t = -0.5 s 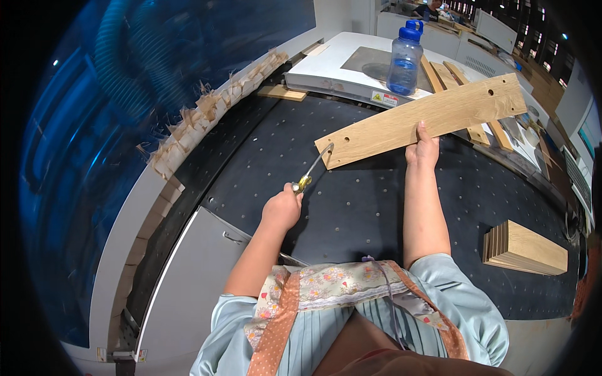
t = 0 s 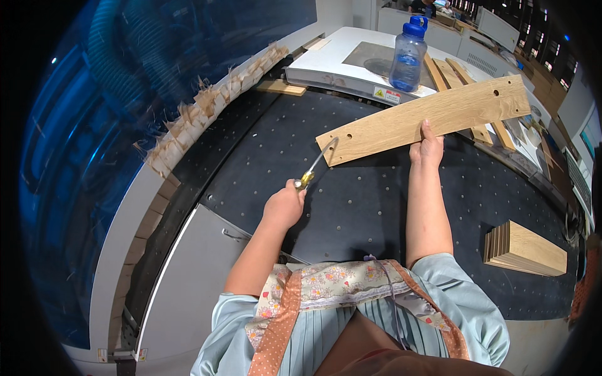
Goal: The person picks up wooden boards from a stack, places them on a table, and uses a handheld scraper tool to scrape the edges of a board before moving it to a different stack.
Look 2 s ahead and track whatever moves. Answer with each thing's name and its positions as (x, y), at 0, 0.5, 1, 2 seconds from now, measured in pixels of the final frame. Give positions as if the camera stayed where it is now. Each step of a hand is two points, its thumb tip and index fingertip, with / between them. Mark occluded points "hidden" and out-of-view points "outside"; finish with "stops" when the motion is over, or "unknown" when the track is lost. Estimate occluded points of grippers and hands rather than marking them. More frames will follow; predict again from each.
yellow-handled screwdriver-like scraper tool: (309, 174) (315, 173) (306, 183) (309, 190)
left hand: (301, 190)/(290, 188) (307, 191)/(296, 189) (299, 200)/(288, 201) (298, 205)/(287, 203)

